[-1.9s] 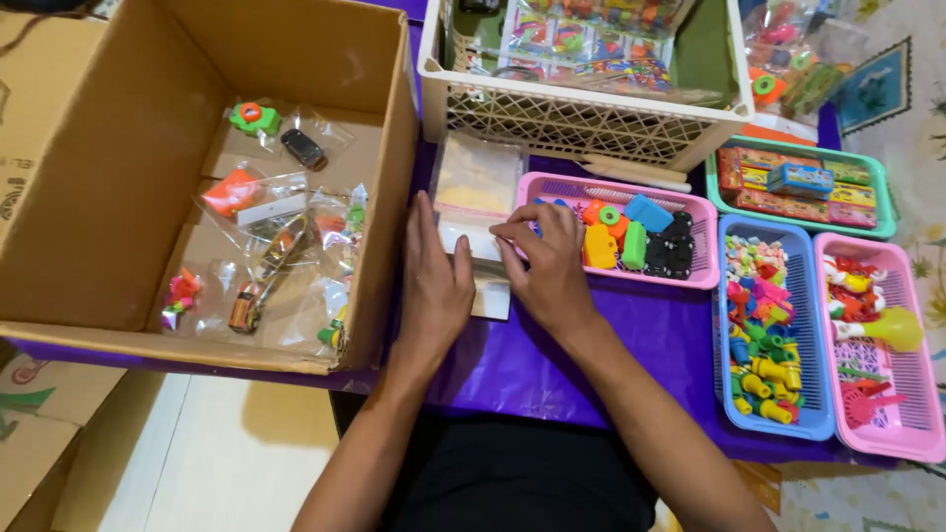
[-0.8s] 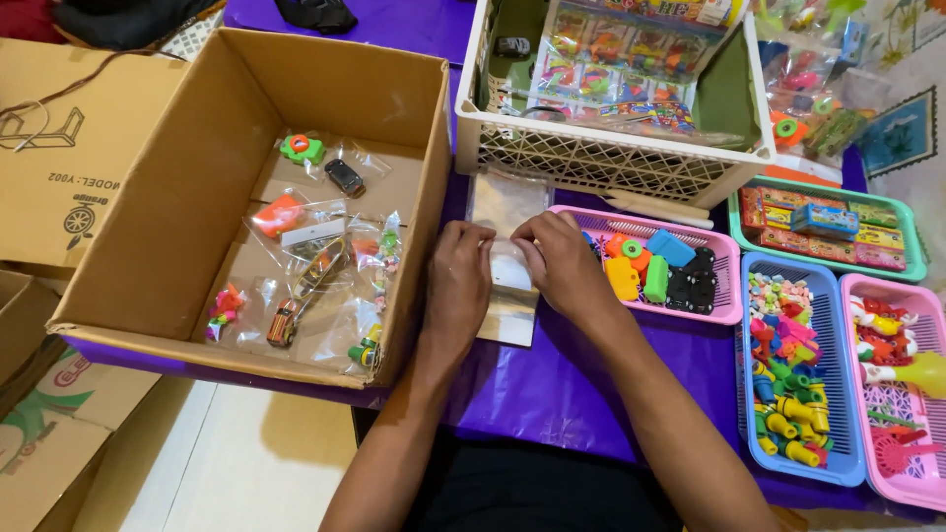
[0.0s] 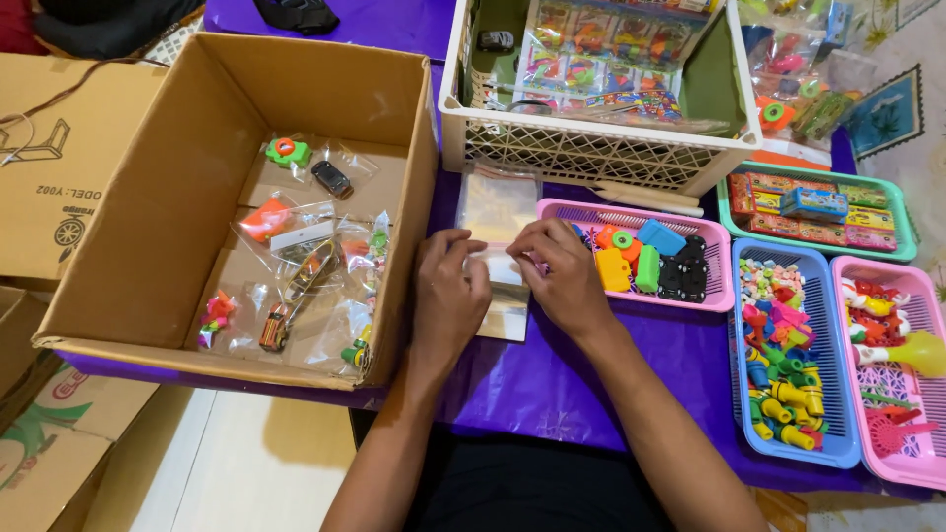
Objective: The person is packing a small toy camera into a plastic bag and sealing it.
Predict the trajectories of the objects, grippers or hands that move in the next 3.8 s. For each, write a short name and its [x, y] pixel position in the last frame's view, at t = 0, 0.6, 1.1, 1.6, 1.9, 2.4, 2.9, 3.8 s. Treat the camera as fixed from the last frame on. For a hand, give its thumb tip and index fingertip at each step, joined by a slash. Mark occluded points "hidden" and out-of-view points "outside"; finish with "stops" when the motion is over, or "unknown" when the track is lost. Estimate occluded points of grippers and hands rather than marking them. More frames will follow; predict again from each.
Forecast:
left hand: [468, 263]/[484, 252] [485, 253]/[495, 246] [489, 250]/[494, 231] [490, 253]/[494, 234] [494, 260]/[494, 228] [490, 254]/[499, 246] [497, 252]/[497, 241] [492, 244]/[494, 240]

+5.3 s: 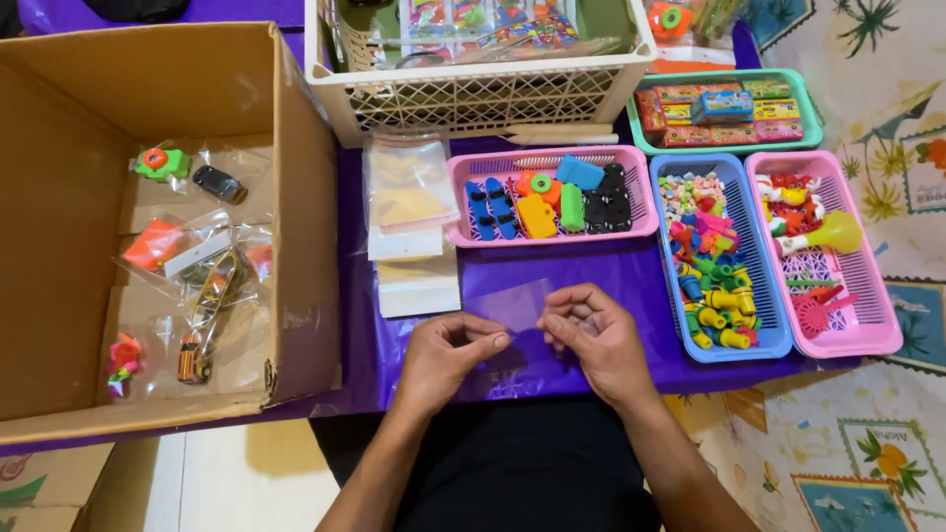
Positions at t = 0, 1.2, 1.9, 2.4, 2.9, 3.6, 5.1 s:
green toy camera with orange lens: [572, 207] [572, 207] [572, 207] [572, 207] [572, 207] [572, 207] [549, 190]
small clear plastic bag: [507, 309] [517, 341] [526, 328] [537, 340] [533, 337] [523, 332] [507, 339]
left hand: [510, 340]/[505, 324] [508, 340]/[505, 328] [525, 337]/[512, 324] [524, 334]/[523, 327] [493, 331]/[513, 307] [478, 329]/[504, 322] [501, 288]/[509, 249]
right hand: [549, 319]/[552, 299] [541, 338]/[533, 327] [544, 322]/[549, 315] [555, 330]/[560, 331] [568, 319]/[559, 317] [581, 283]/[562, 278] [549, 208]/[571, 169]

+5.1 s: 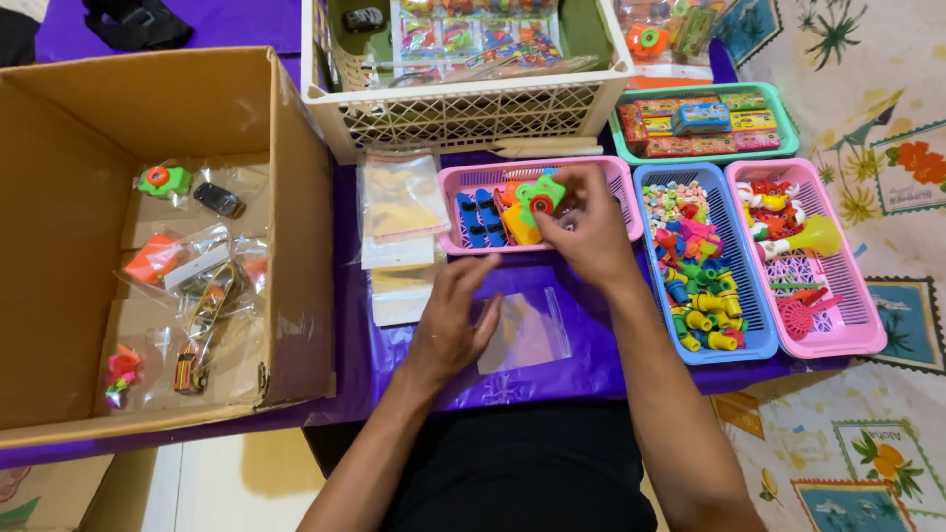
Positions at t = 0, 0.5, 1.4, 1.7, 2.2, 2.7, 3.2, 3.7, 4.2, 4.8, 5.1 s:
green toy camera with orange lens: [540, 199] [507, 281] [502, 283] stops
left hand: [495, 294]/[500, 255] [495, 302]/[489, 262] [491, 298]/[488, 263] [493, 300]/[490, 265] [496, 303]/[494, 270] [498, 306]/[495, 274] [493, 304]/[487, 270] stops
right hand: [539, 216]/[560, 179] [505, 297]/[517, 255] [501, 297]/[507, 269] [504, 297]/[506, 269] [502, 303]/[498, 272] [496, 305]/[508, 279] [501, 299]/[499, 271] [506, 299]/[497, 274] [511, 298]/[500, 272] [507, 299]/[495, 268] [495, 302]/[507, 277]

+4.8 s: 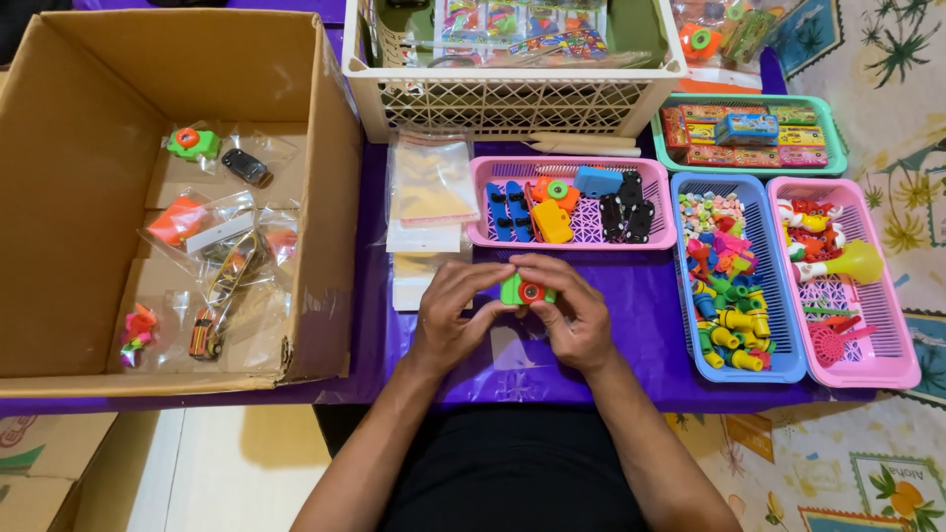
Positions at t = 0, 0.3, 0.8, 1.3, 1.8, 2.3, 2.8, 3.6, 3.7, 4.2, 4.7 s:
right hand: [533, 301]/[523, 268] [519, 303]/[533, 278] [517, 307]/[533, 285] [514, 313]/[540, 290] [523, 305]/[538, 283] [522, 307]/[539, 286] [554, 289]/[545, 259] [557, 292]/[549, 269] [559, 290]/[548, 275] [555, 288]/[549, 272] [551, 296]/[548, 287]

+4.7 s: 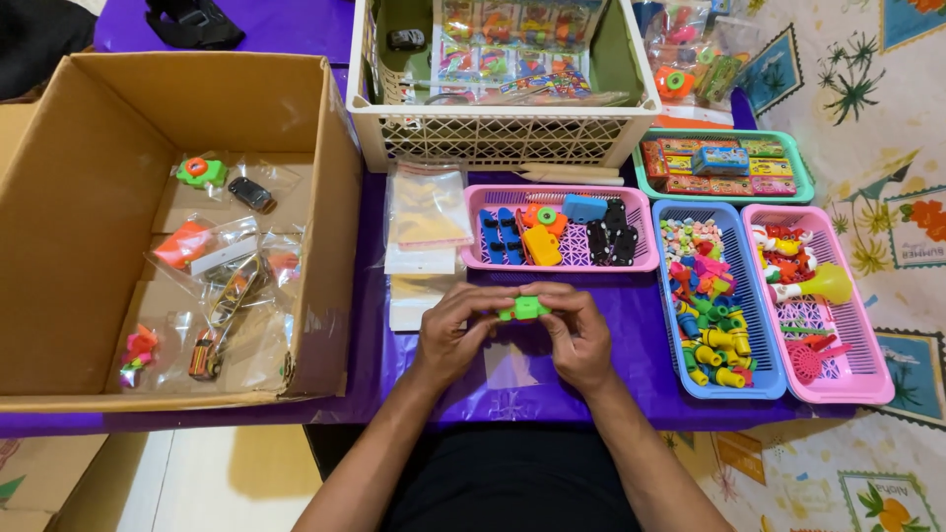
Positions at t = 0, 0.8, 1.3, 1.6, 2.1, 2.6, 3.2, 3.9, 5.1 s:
left hand: [505, 311]/[512, 300] [507, 315]/[505, 292] [507, 317]/[504, 302] [520, 332]/[512, 305] [525, 336]/[522, 303] [520, 335]/[499, 266] [526, 350]/[519, 285] [518, 337]/[515, 301] [524, 329]/[523, 302]
right hand: [541, 312]/[538, 303] [530, 314]/[532, 305] [534, 316]/[538, 284] [535, 323]/[539, 283] [513, 333]/[526, 296] [514, 335]/[514, 309] [522, 334]/[535, 277] [515, 337]/[521, 299] [528, 326]/[529, 308]

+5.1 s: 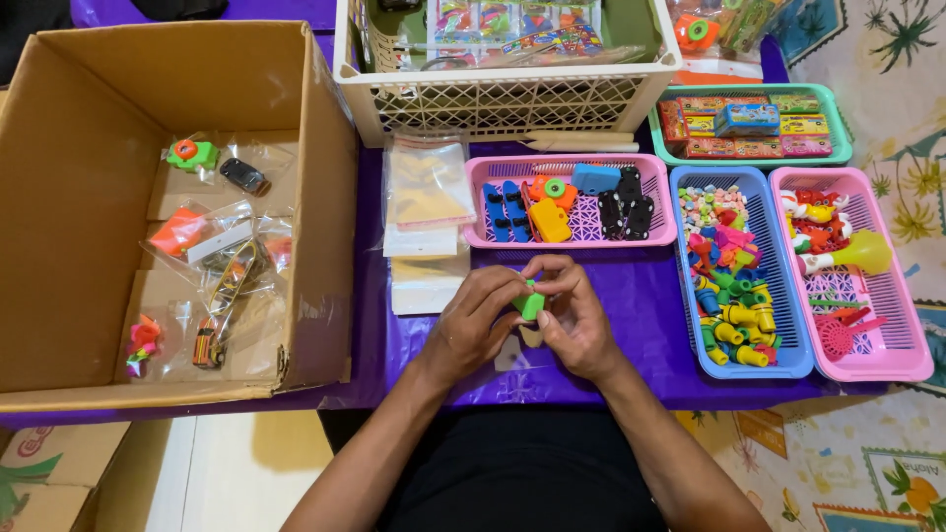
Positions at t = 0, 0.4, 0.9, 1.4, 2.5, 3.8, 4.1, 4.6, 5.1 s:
green toy camera with orange lens: [531, 303] [530, 304] [531, 302] [520, 294] [527, 309] [548, 323] [557, 303] [524, 312] [543, 306]
left hand: [531, 314]/[530, 286] [531, 314]/[529, 286] [531, 314]/[530, 282] [517, 306]/[514, 269] [512, 310]/[517, 289] [524, 325]/[530, 305] [536, 328]/[529, 274] [498, 285]/[533, 273] [510, 302]/[535, 278]
right hand: [535, 312]/[536, 292] [539, 304]/[537, 294] [550, 290]/[540, 288] [519, 313]/[523, 274] [520, 321]/[532, 294] [534, 338]/[550, 309] [544, 316]/[560, 309] [534, 329]/[551, 298] [560, 309]/[562, 291]

